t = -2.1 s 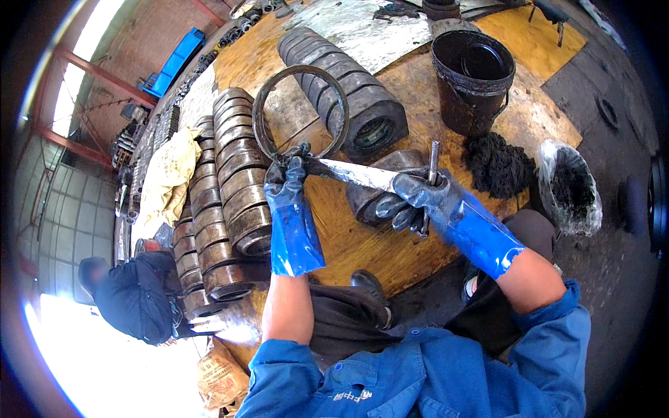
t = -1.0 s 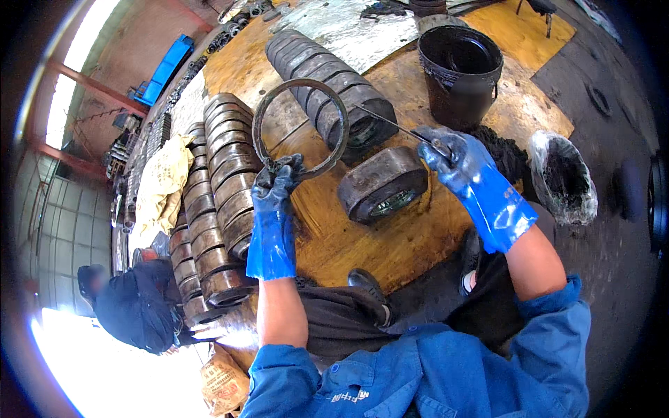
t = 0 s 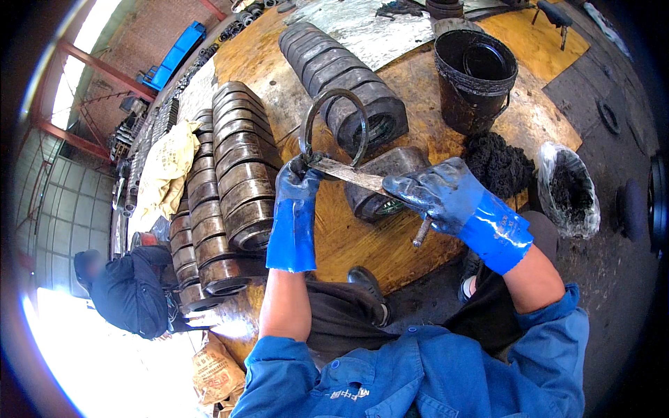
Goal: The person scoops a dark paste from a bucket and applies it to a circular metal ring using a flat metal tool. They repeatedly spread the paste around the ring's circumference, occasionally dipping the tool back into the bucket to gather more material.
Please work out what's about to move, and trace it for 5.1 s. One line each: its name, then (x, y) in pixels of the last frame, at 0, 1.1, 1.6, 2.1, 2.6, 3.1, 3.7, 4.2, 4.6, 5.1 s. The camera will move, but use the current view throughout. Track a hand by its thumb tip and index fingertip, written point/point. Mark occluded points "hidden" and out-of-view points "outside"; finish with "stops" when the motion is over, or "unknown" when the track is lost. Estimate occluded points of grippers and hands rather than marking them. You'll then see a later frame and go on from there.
greasy metal ring: (334, 133) (325, 124) (340, 130) (347, 120) (304, 109) (318, 123) (301, 126) (298, 132) (312, 128) (330, 127)
flat metal scraper with T-handle: (368, 182) (379, 163) (407, 127) (417, 122) (369, 152) (368, 147) (471, 80) (578, 204) (563, 249) (581, 249)
left hand: (319, 165)/(319, 157) (313, 160)/(314, 151) (325, 166)/(323, 157) (328, 161)/(326, 150) (299, 158)/(295, 146) (304, 161)/(303, 151) (290, 155)/(291, 149) (292, 176)/(291, 168) (301, 175)/(298, 164) (316, 172)/(311, 156)
right hand: (428, 206)/(399, 184) (419, 198)/(407, 173) (427, 144)/(419, 135) (451, 129)/(437, 131) (393, 182)/(381, 166) (400, 173)/(388, 153) (491, 113)/(486, 80) (583, 220)/(576, 214) (566, 267)/(563, 260) (580, 256)/(581, 247)

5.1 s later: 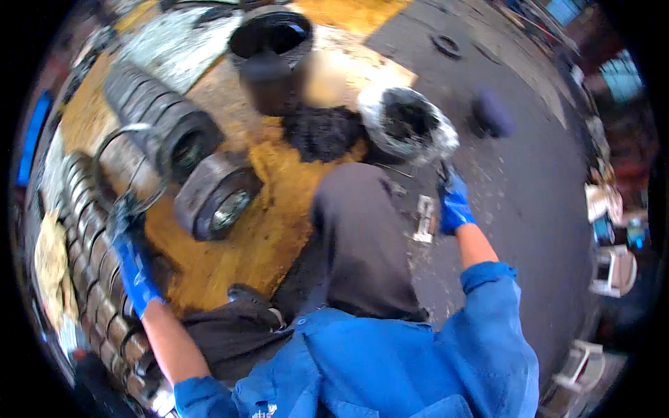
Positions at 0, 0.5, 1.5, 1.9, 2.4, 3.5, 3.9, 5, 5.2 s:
greasy metal ring: (132, 169) (129, 157) (169, 154) (163, 155) (174, 190) (169, 206) (152, 192) (110, 179) (107, 173)
flat metal scraper with T-handle: (443, 169) (467, 178) (179, 144) (180, 156) (186, 179) (185, 180) (198, 148) (183, 185) (180, 189)
left hand: (135, 218)/(127, 205) (126, 195)/(128, 188) (161, 203)/(169, 197) (154, 178)/(155, 172) (151, 195)/(152, 198) (150, 208)/(150, 210) (133, 198)/(136, 199) (99, 208)/(105, 200) (95, 209)/(100, 199)
right hand: (445, 176)/(442, 167) (462, 171)/(466, 159) (217, 135)/(211, 141) (205, 160)/(199, 158) (225, 191)/(204, 174) (235, 173)/(203, 170) (229, 157)/(215, 148) (205, 182)/(202, 189) (202, 188)/(198, 193)

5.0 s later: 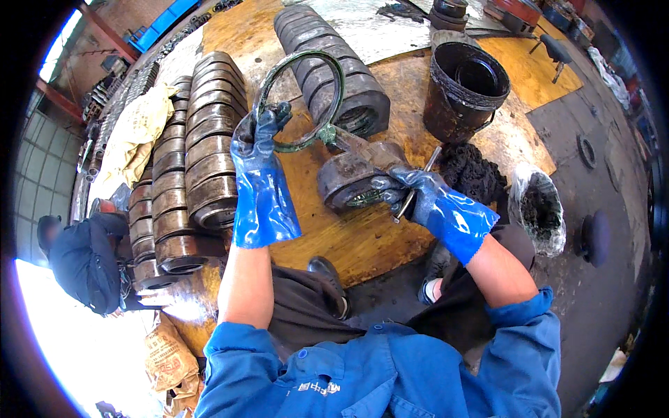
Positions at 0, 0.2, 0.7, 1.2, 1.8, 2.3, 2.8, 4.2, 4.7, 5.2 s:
greasy metal ring: (299, 101) (302, 94) (288, 84) (293, 89) (316, 88) (303, 85) (293, 95) (282, 119) (288, 120) (289, 113)
flat metal scraper with T-handle: (370, 156) (367, 157) (364, 156) (362, 164) (350, 165) (362, 145) (371, 145) (528, 232) (518, 238) (531, 263)
left hand: (271, 118)/(278, 114) (267, 116)/(276, 110) (238, 116)/(249, 104) (237, 123)/(249, 113) (260, 129)/(273, 111) (249, 128)/(261, 109) (238, 126)/(250, 114) (251, 130)/(262, 119) (253, 133)/(264, 122) (262, 128)/(271, 117)
right hand: (394, 166)/(386, 170) (390, 171)/(383, 172) (403, 164)/(396, 169) (407, 159)/(398, 166) (397, 159)/(384, 175) (416, 148)/(387, 161) (420, 143)/(394, 155) (524, 242)/(525, 242) (515, 266)/(518, 256) (530, 287)/(526, 280)

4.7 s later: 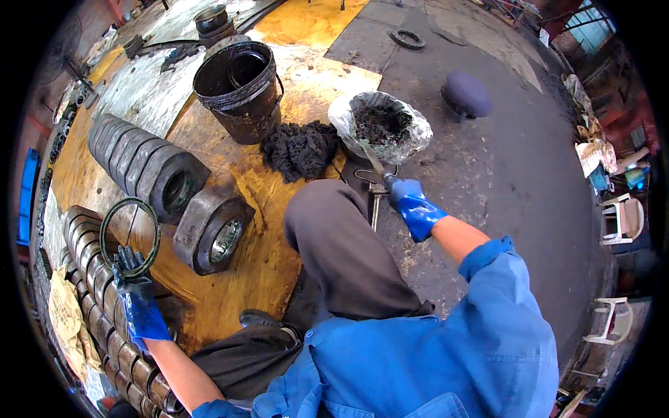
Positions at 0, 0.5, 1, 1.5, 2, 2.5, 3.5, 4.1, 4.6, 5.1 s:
greasy metal ring: (130, 237) (126, 232) (112, 216) (119, 221) (158, 225) (115, 224) (130, 225) (137, 233) (153, 231) (146, 241)
flat metal scraper with T-handle: (376, 164) (414, 168) (371, 81) (175, 195) (145, 208) (170, 190) (175, 184) (156, 204) (160, 203) (169, 224)
left hand: (116, 268)/(118, 253) (119, 259)/(119, 245) (108, 259)/(105, 247) (113, 260)/(112, 249) (137, 245)/(141, 238) (107, 263)/(106, 251) (121, 255)/(123, 246) (125, 251)/(128, 244) (138, 242)/(141, 236) (131, 252)/(134, 247)
right hand: (393, 187)/(390, 176) (432, 186)/(422, 185) (390, 103)/(375, 103) (195, 187)/(187, 201) (159, 207)/(162, 214) (205, 180)/(194, 195) (198, 180)/(190, 193) (182, 212)/(177, 214) (185, 200)/(181, 210) (224, 219)/(188, 214)

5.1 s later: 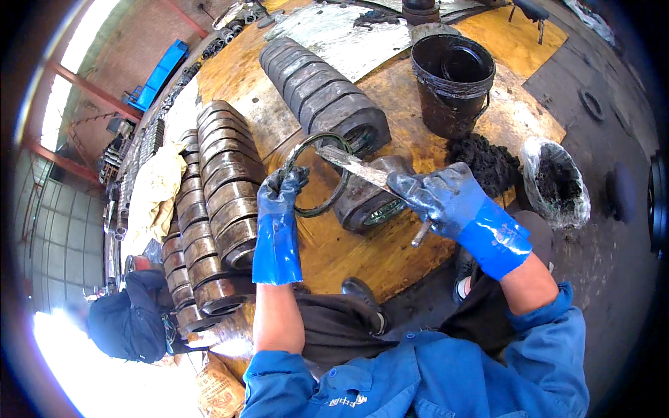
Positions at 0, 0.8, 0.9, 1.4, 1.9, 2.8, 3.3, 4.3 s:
greasy metal ring: (317, 173) (323, 177) (323, 175) (296, 155) (284, 144) (319, 181) (298, 151) (287, 136)
flat metal scraper with T-handle: (370, 175) (378, 163) (385, 160) (378, 169) (363, 186) (349, 187) (370, 167) (372, 187)
left hand: (294, 174)/(298, 171) (304, 178)/(305, 174) (299, 177)/(303, 172) (269, 170)/(277, 163) (260, 169)/(269, 160) (298, 176)/(302, 170) (273, 170)/(278, 161) (244, 176)/(250, 163)
right hand: (427, 201)/(401, 179) (422, 192)/(401, 166) (419, 189)/(405, 164) (401, 183)/(393, 182) (393, 192)/(383, 195) (394, 203)/(376, 187) (397, 183)/(391, 176) (416, 181)/(413, 185)

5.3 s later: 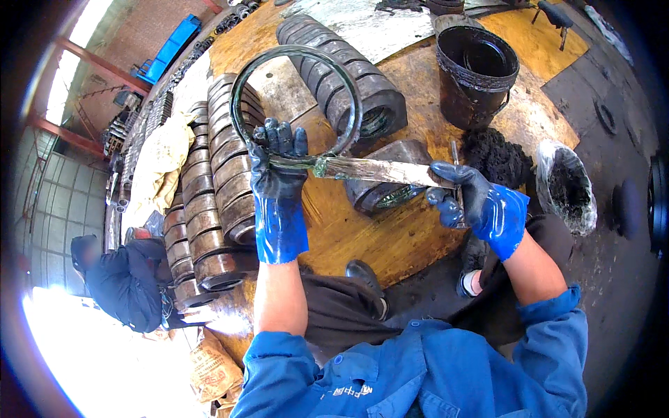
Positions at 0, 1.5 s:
flat metal scraper with T-handle: (389, 172) (402, 146)
right hand: (438, 163)/(429, 173) (450, 151)/(431, 160)

